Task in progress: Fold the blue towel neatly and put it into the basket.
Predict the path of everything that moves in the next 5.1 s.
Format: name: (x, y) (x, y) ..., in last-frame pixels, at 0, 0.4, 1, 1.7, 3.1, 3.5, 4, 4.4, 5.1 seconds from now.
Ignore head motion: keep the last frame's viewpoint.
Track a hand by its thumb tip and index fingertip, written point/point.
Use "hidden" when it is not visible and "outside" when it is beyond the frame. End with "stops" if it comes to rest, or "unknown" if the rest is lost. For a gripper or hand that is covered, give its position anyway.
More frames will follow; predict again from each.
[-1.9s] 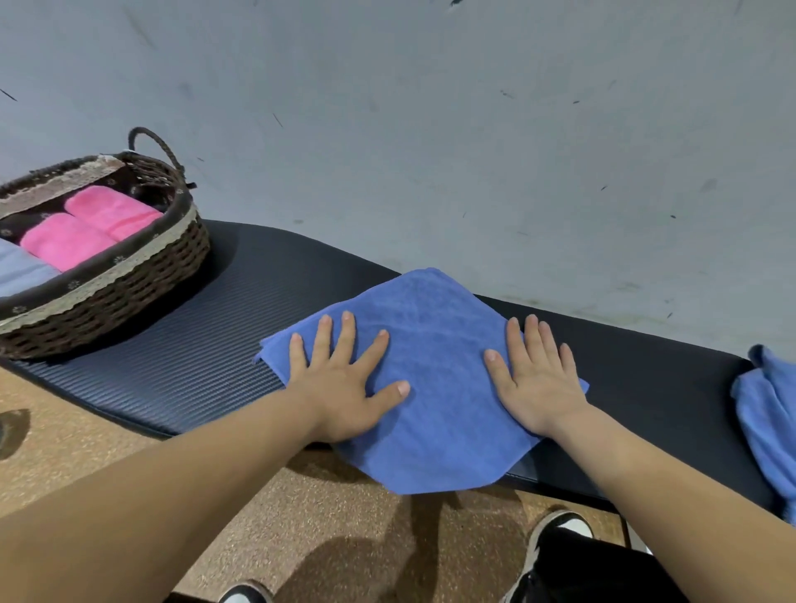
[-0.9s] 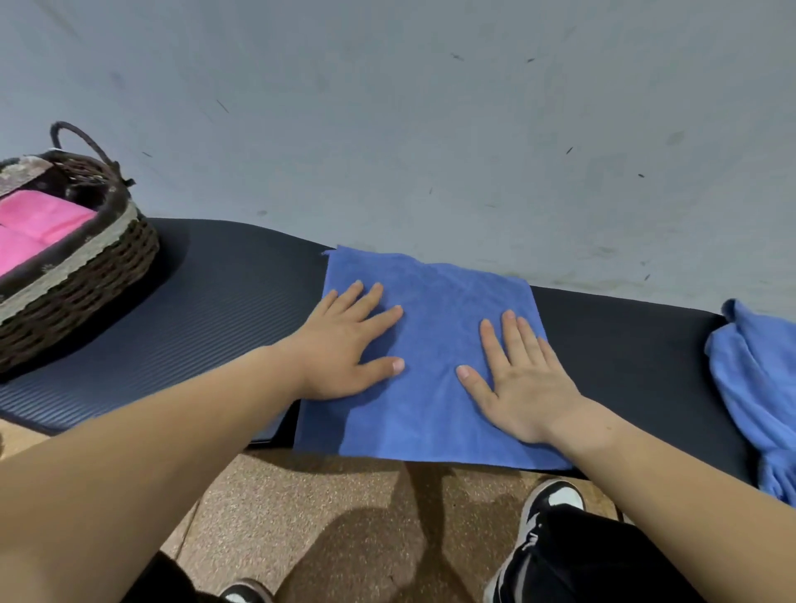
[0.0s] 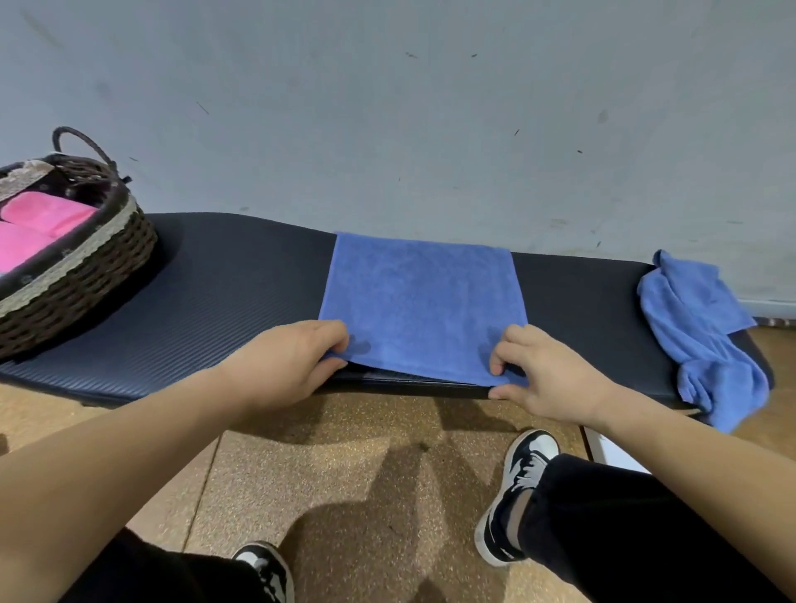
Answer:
blue towel: (424, 308) (425, 318) (411, 319) (401, 313) (417, 314) (434, 324) (428, 324) (426, 321) (456, 317)
left hand: (340, 361)/(330, 360) (337, 345)/(338, 344) (303, 283)/(308, 293) (312, 276)/(305, 272) (402, 252)/(388, 246) (469, 302)/(450, 277) (431, 337)/(416, 287) (407, 316)/(381, 300) (471, 293)/(455, 276)
right hand: (491, 397)/(501, 376) (523, 379)/(529, 376) (491, 276)/(496, 296) (465, 253)/(476, 263) (453, 273)/(453, 274) (470, 281)/(476, 304) (457, 284)/(473, 280) (438, 346)/(445, 278) (482, 281)/(479, 303)

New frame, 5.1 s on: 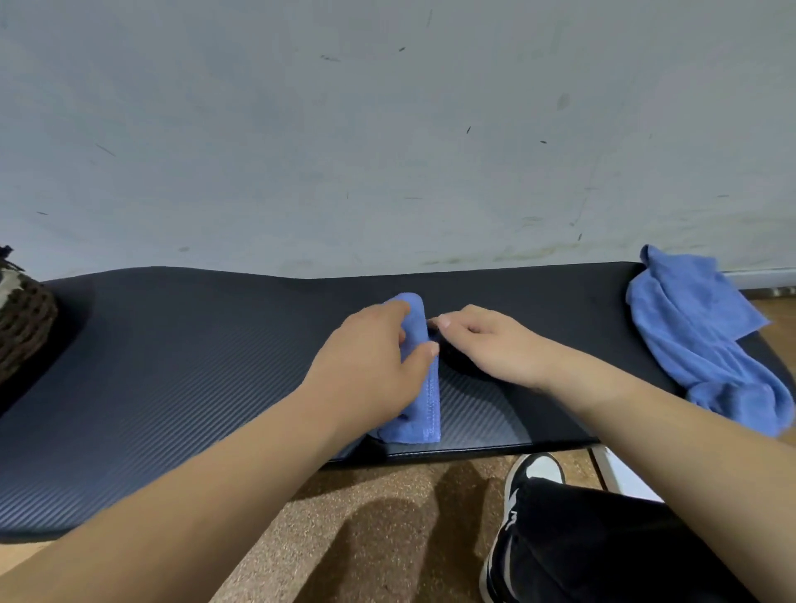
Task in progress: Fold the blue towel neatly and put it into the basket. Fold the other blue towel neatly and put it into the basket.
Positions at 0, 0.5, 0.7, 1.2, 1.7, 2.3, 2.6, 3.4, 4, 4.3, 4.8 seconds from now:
blue towel: (413, 370) (421, 377) (423, 377) (403, 373) (306, 376) outside outside (10, 305) outside stops
left hand: (425, 345)/(406, 321) (446, 395)/(428, 337) (446, 402)/(420, 327) (391, 411)/(396, 376) (238, 462)/(232, 423) outside outside outside outside (236, 299)/(242, 298) (511, 353)/(516, 346)
right hand: (440, 321)/(443, 343) (433, 316)/(432, 321) (437, 321)/(433, 327) (443, 379)/(414, 326) (311, 404)/(324, 371) outside outside outside outside (243, 288)/(255, 311) (584, 291)/(598, 285)

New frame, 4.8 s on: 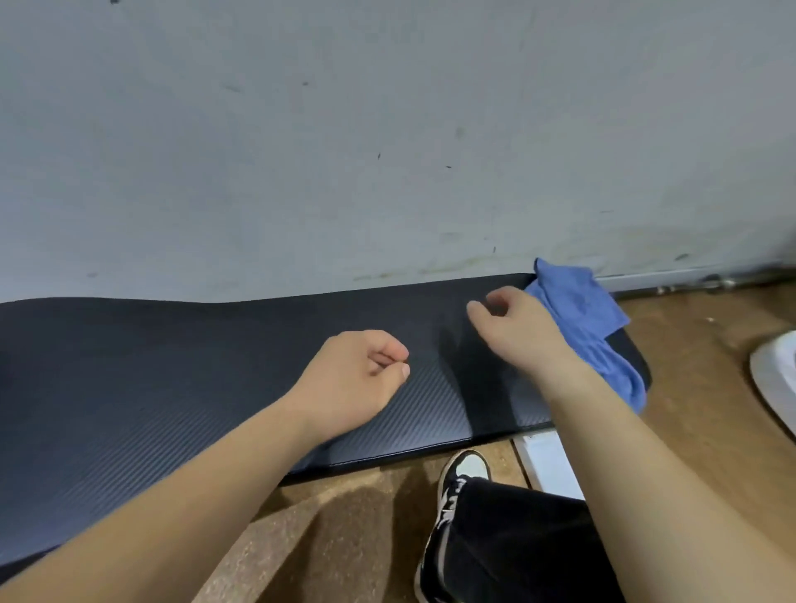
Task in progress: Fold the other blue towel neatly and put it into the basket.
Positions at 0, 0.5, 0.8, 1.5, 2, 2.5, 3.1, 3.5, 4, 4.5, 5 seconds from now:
blue towel: (582, 326) (552, 333) (367, 401) (260, 407) (243, 391) (204, 391) (145, 378) (133, 424) (189, 498) (220, 411) (228, 415)
left hand: (404, 365)/(411, 358) (394, 374)/(400, 364) (358, 394)/(324, 402) (187, 361)/(190, 343) (298, 467)/(285, 447) (145, 359)/(174, 354) outside/(6, 355) outside outside (53, 308)/(32, 336) (188, 371)/(147, 341)
right hand: (473, 304)/(490, 297) (490, 341)/(510, 338) (344, 343)/(328, 343) (330, 362)/(317, 340) (308, 345)/(329, 353) (254, 400)/(258, 382) (276, 299)/(300, 329) (334, 324)/(402, 350) (315, 240)/(383, 261) (286, 293)/(318, 301) (246, 385)/(292, 335)

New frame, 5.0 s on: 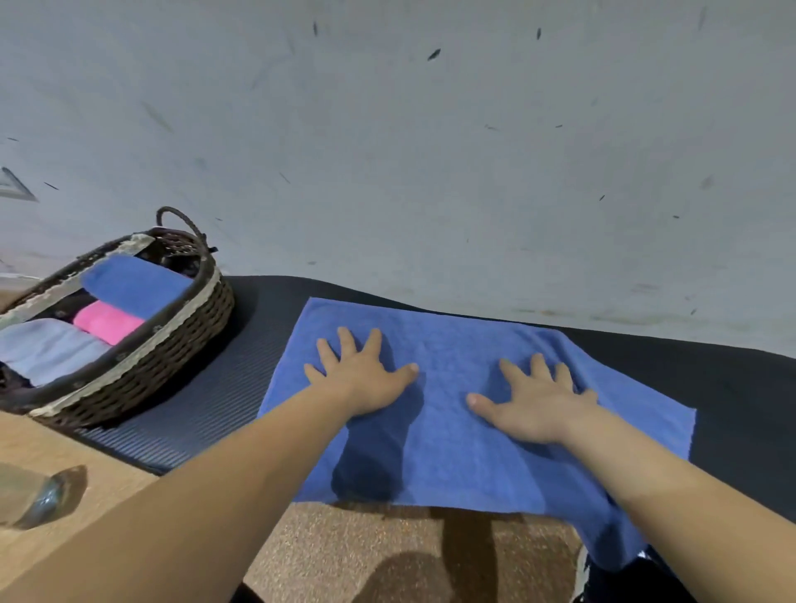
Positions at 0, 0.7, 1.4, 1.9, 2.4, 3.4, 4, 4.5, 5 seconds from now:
blue towel: (454, 416) (456, 414) (511, 401) (545, 407) (499, 392) (666, 467) (550, 427) (491, 390) (471, 419)
left hand: (415, 366)/(377, 330) (414, 344)/(384, 312) (633, 376)/(641, 378) (669, 300)/(680, 300) (681, 410)/(650, 351) (779, 336)/(788, 349) (531, 282)/(523, 288) (393, 282)/(392, 287) (377, 345)/(365, 354)
right hand: (470, 393)/(500, 356) (561, 368)/(563, 358) (652, 433)/(688, 456) (704, 423)/(732, 442) (738, 463)/(780, 492) outside (591, 429)/(649, 447) (388, 399)/(432, 413) (476, 362)/(486, 350)

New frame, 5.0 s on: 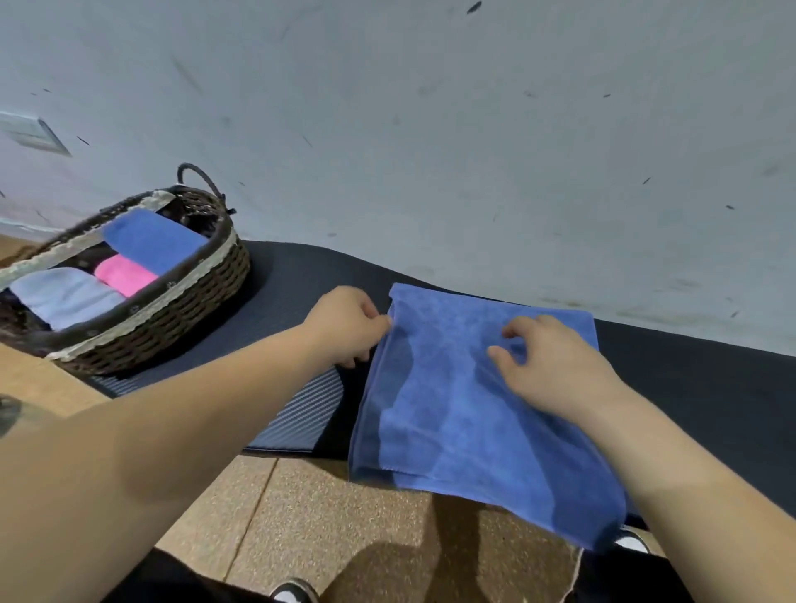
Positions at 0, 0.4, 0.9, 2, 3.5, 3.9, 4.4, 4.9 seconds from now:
blue towel: (479, 404) (483, 405) (477, 405) (468, 413) (504, 400) (507, 395) stops
left hand: (388, 320)/(375, 328) (390, 372)/(382, 356) (381, 401)/(354, 372) (370, 393)/(357, 393) (500, 448)/(462, 378) (475, 377)/(466, 330) (460, 452)/(467, 395) (433, 463)/(434, 426)
right hand: (490, 346)/(502, 334) (501, 381)/(523, 334) (491, 389)/(513, 337) (423, 279)/(426, 287) (547, 418)/(554, 367) (550, 427)/(562, 370) (543, 414)/(554, 361) (554, 502)/(547, 426)

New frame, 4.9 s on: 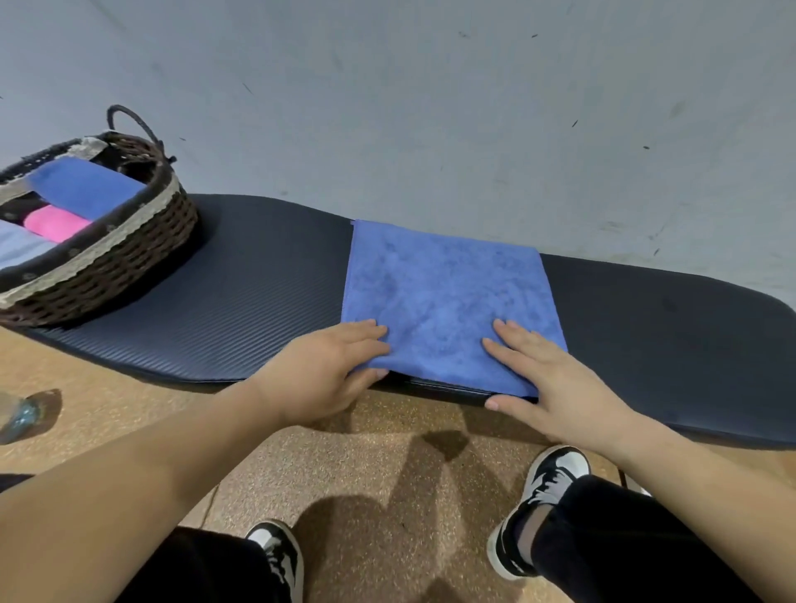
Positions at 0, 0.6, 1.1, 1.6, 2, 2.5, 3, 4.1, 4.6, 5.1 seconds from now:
blue towel: (448, 308) (456, 305) (458, 330) (448, 325) (444, 323) (443, 320) (435, 318) (485, 330) (483, 328) (501, 325)
left hand: (384, 373)/(386, 348) (344, 335)/(348, 345) (344, 286)/(351, 298) (354, 274)/(345, 271) (365, 310)/(343, 296) (383, 301)/(377, 287) (370, 268)/(348, 210) (466, 323)/(433, 286) (465, 317)/(456, 309) (504, 296)/(498, 267)
right hand: (491, 399)/(486, 340) (562, 370)/(556, 369) (569, 297)/(568, 319) (524, 277)/(532, 282) (481, 297)/(493, 265) (439, 340)/(455, 286) (454, 306)/(460, 274) (513, 301)/(541, 303) (489, 367)/(493, 287) (514, 355)/(513, 294)

